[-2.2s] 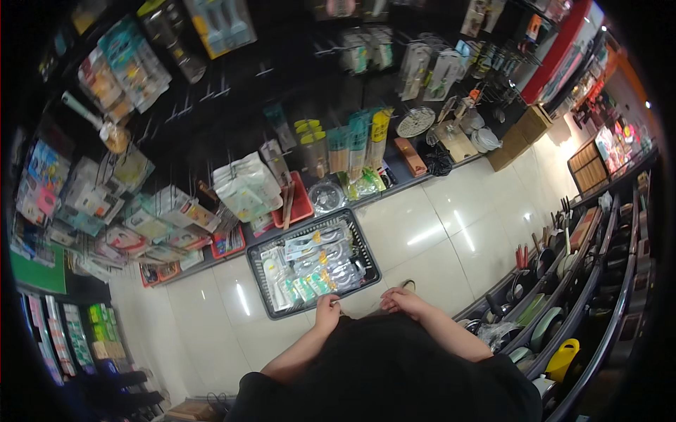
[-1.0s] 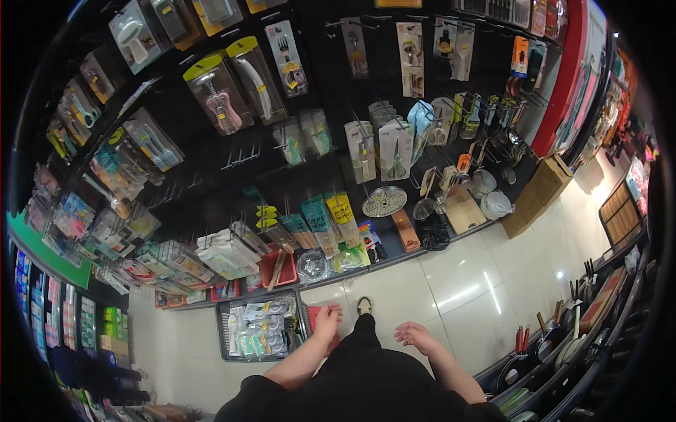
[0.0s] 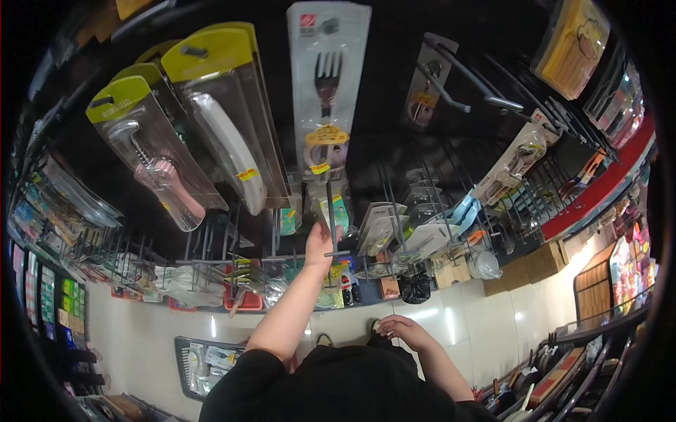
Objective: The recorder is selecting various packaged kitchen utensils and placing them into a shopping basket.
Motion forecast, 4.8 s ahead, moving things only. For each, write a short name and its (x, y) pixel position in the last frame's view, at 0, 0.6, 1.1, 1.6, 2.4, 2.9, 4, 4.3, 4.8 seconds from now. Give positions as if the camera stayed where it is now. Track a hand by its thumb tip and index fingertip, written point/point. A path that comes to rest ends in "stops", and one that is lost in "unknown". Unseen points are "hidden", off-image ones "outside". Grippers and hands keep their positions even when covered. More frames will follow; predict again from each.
clear packet with green label: (334, 211) (343, 276) (323, 353) (270, 419) (229, 375) (214, 356) stops
left hand: (338, 229)/(334, 223) (349, 292)/(343, 281) (337, 363)/(330, 357) outside/(283, 416) (253, 411)/(255, 407) (252, 403)/(253, 400) (291, 397)/(295, 395) (312, 383)/(316, 381) (344, 325)/(345, 321)
right hand: (390, 325)/(381, 323) (395, 298)/(387, 302) (347, 335)/(344, 340) (286, 411)/(285, 409) (241, 377)/(246, 377) (226, 359)/(233, 360) (321, 362)/(319, 364) (353, 352)/(347, 355) (389, 322)/(382, 326)

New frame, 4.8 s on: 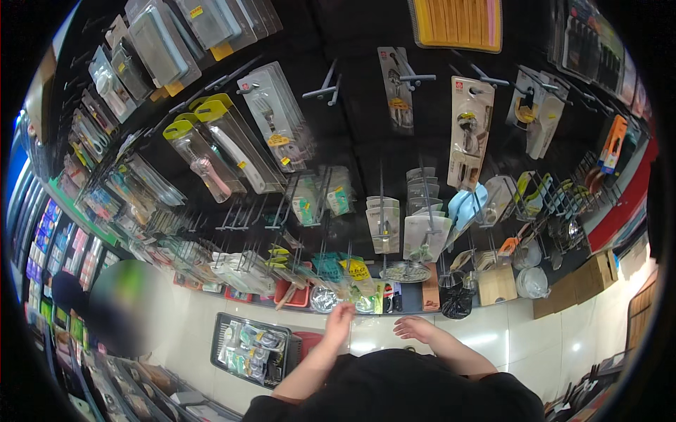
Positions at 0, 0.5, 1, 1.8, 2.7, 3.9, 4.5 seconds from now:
clear packet with green label: (338, 193) (338, 193) (346, 207) (338, 260) (335, 362) (255, 412) (236, 389)
left hand: (349, 310)/(351, 307) (329, 233)/(325, 228) (347, 220)/(348, 217) (330, 277)/(335, 267) (333, 377)/(335, 373) outside (221, 401)/(224, 398)
right hand: (400, 320)/(394, 324) (405, 298)/(399, 300) (401, 302)/(396, 300) (395, 301)/(390, 298) (342, 374)/(336, 371) outside (229, 398)/(232, 397)

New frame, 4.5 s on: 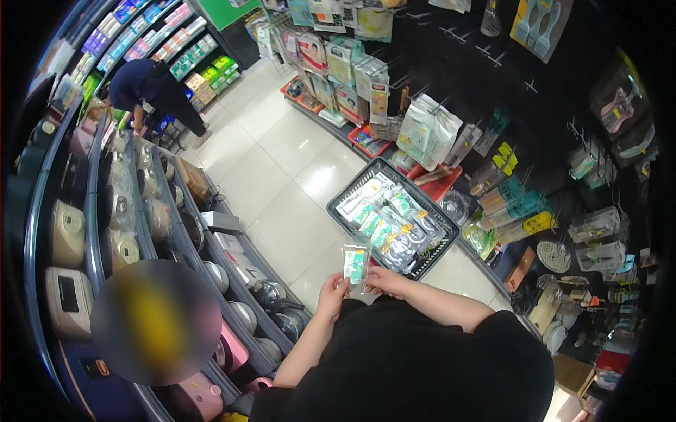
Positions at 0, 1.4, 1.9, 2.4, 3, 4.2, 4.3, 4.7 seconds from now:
clear packet with green label: (355, 264) (369, 222) (359, 209) (359, 209) hidden hidden hidden hidden
left hand: (347, 280)/(347, 275) (360, 219)/(361, 223) (376, 269)/(377, 272) (417, 320)/(416, 322) (481, 309)/(484, 306) (511, 276)/(509, 274) (512, 272)/(510, 270) (542, 216)/(537, 203)
right hand: (363, 281)/(361, 279) (375, 280)/(370, 277) (389, 326)/(386, 320) (408, 375)/(407, 369) (459, 374)/(458, 368) (541, 308)/(537, 305) (539, 307)/(534, 305) (540, 299)/(536, 297)

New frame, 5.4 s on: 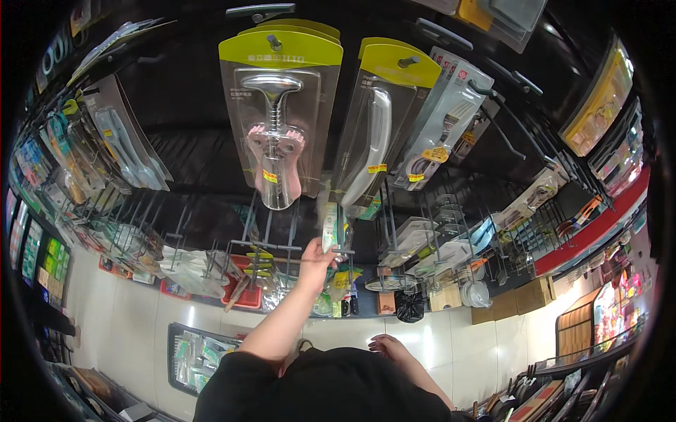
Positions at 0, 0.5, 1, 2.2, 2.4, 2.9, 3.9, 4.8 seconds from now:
clear packet with green label: (333, 227) (344, 303) (346, 345) outside outside outside (184, 353) (189, 355)
left hand: (334, 248)/(329, 242) (336, 320)/(328, 308) (342, 353)/(335, 350) outside outside outside (200, 358)/(205, 360) (253, 417)/(258, 417)
right hand: (378, 340)/(372, 339) (369, 333)/(363, 334) (368, 344)/(359, 346) outside outside outside outside outside

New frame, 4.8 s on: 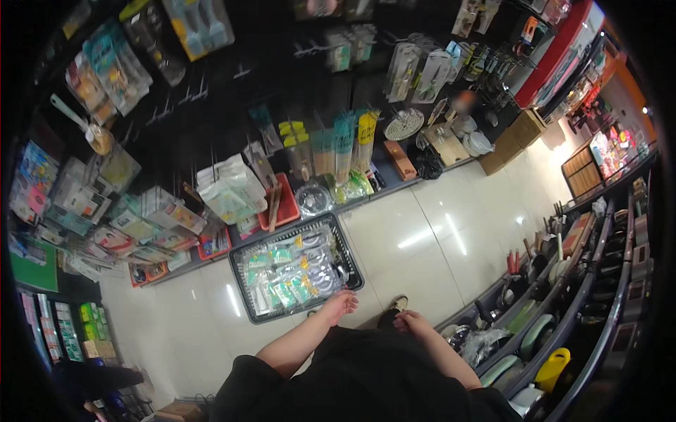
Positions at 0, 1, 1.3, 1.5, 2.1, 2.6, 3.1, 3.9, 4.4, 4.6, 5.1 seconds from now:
clear packet with green label: (339, 52) (339, 52) (339, 52) (339, 52) (349, 61) (373, 69) (425, 124) (400, 274) (380, 314) (365, 323) (325, 308)
left hand: (350, 295)/(354, 293) (431, 253)/(430, 255) (397, 200)/(397, 200) (360, 147)/(359, 146) (343, 73)/(337, 70) (372, 88)/(360, 81) (426, 131)/(419, 128) (412, 284)/(398, 289) (386, 327)/(382, 322) (372, 337)/(369, 333) (323, 325)/(324, 322)
right hand: (402, 315)/(396, 316) (471, 283)/(465, 283) (472, 256)/(465, 256) (460, 228)/(454, 228) (434, 154)/(428, 155) (415, 129)/(411, 132) (407, 134)/(415, 150) (390, 253)/(384, 257) (376, 297)/(371, 299) (365, 308)/(362, 312) (331, 285)/(330, 294)

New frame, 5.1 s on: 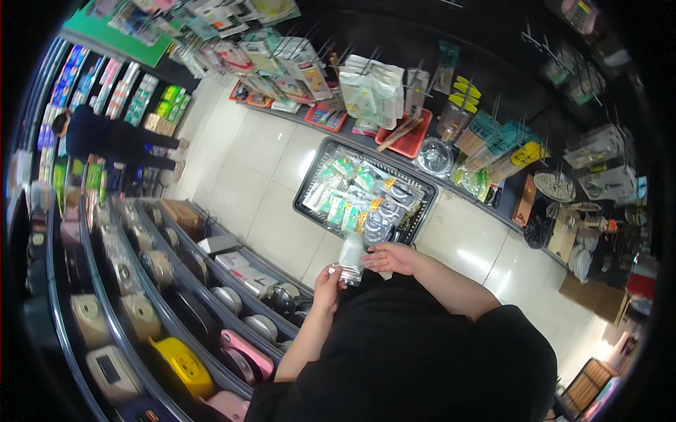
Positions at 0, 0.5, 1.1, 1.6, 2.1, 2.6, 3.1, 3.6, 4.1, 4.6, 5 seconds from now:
clear packet with green label: (352, 258) (329, 172) (331, 163) (331, 163) hidden hidden hidden hidden hidden hidden hidden
clear packet with green label: (587, 91) (587, 91) (587, 91) (587, 91) (587, 91) (587, 91) (587, 91) (588, 97) (605, 121) (600, 157) (580, 231)
left hand: (337, 266)/(341, 264) (322, 180)/(324, 180) (332, 225)/(334, 229) (363, 265)/(363, 268) (425, 299)/(425, 300) (470, 258)/(470, 257) (553, 133)/(548, 122) (577, 113)/(572, 105) (589, 135)/(587, 127) (578, 176)/(573, 165) (554, 237)/(556, 223)
right hand: (376, 246)/(369, 250) (387, 255)/(379, 255) (371, 272)/(364, 270) (404, 305)/(398, 302) (450, 342)/(445, 337) (480, 341)/(475, 335) (542, 282)/(538, 276) (556, 253)/(552, 249) (571, 225)/(568, 224) (566, 224)/(561, 225) (568, 214)/(557, 232)

